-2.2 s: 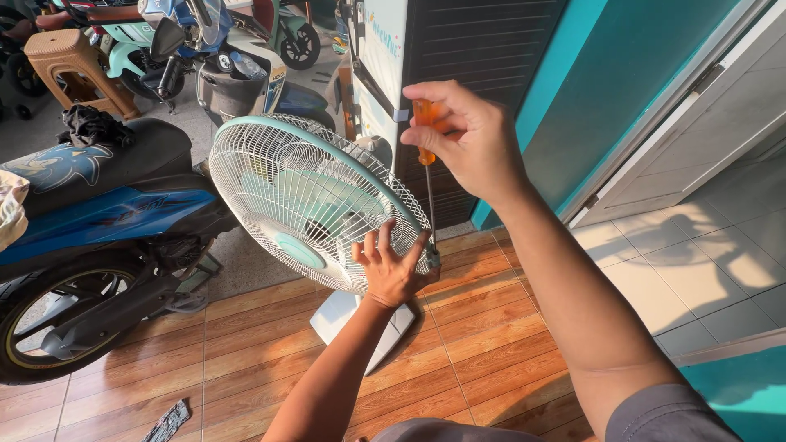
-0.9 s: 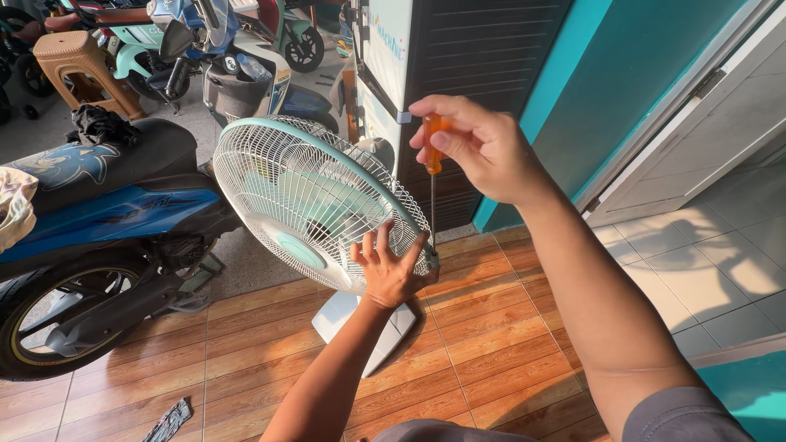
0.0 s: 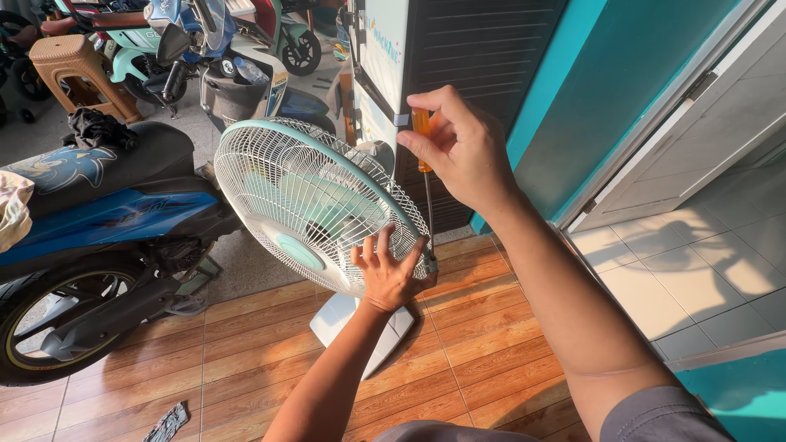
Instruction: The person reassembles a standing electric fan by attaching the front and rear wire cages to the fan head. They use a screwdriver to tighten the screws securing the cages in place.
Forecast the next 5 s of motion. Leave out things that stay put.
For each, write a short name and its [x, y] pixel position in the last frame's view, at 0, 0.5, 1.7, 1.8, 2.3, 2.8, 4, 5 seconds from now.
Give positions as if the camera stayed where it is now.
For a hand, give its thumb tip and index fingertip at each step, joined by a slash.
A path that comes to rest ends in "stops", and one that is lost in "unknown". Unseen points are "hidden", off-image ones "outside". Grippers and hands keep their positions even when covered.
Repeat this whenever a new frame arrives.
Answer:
orange-handled screwdriver: [425, 166] [434, 173] [440, 167] [436, 166] [436, 161] [444, 167] [442, 159] [442, 170]
right hand: [401, 137]/[414, 106] [435, 141]/[413, 116] [445, 136]/[430, 102] [431, 139]/[429, 106] [420, 133]/[439, 101] [441, 135]/[428, 102] [435, 127]/[426, 86] [426, 129]/[426, 106]

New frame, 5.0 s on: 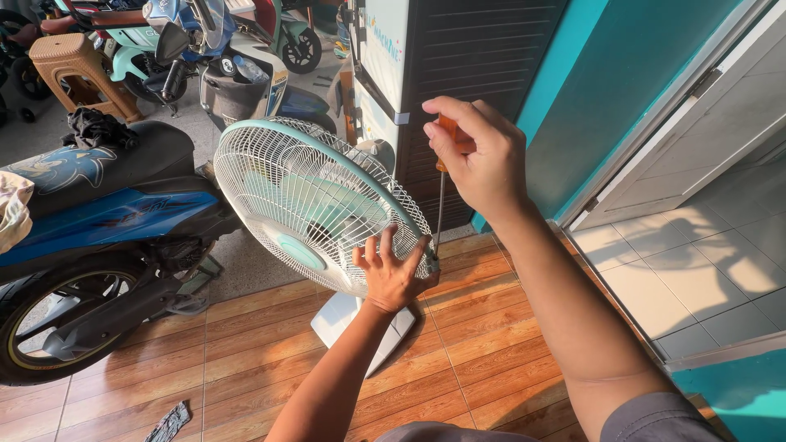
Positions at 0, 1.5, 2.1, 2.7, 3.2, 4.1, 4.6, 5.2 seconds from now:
orange-handled screwdriver: [443, 168] [434, 169] [444, 162] [432, 170] [452, 165] [527, 157] [415, 207] hidden
left hand: [433, 270]/[427, 241] [434, 272]/[426, 241] [432, 268]/[426, 240] [434, 268]/[428, 240] [437, 271]/[425, 238] [419, 272]/[401, 235] [250, 187]/[217, 167] [237, 179]/[227, 158]
right hand: [427, 126]/[426, 103] [423, 145]/[418, 115] [419, 139]/[439, 112] [423, 142]/[413, 118] [436, 136]/[448, 101] [547, 105]/[533, 88] [376, 249]/[400, 193] [409, 230]/[444, 214]

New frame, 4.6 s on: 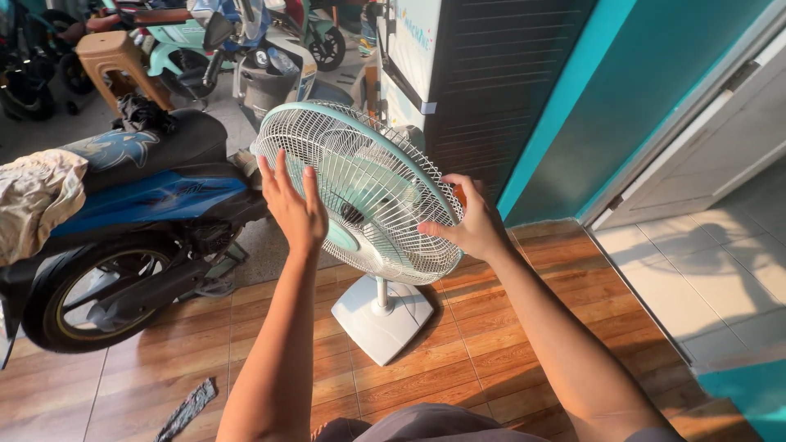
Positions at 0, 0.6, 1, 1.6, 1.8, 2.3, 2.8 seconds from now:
orange-handled screwdriver: [459, 193] hidden hidden hidden hidden [440, 279] [381, 298]
left hand: [310, 168]/[280, 150] [289, 166]/[280, 147] [291, 166]/[280, 148] [291, 175]/[285, 155] [291, 173]/[285, 156] [282, 185]/[280, 169] [302, 314]/[317, 290]
right hand: [420, 231]/[444, 179] [451, 216]/[483, 202] [454, 220]/[488, 207] [449, 231]/[489, 226] [448, 229]/[488, 225] [456, 258]/[468, 253] [391, 286]/[390, 287]

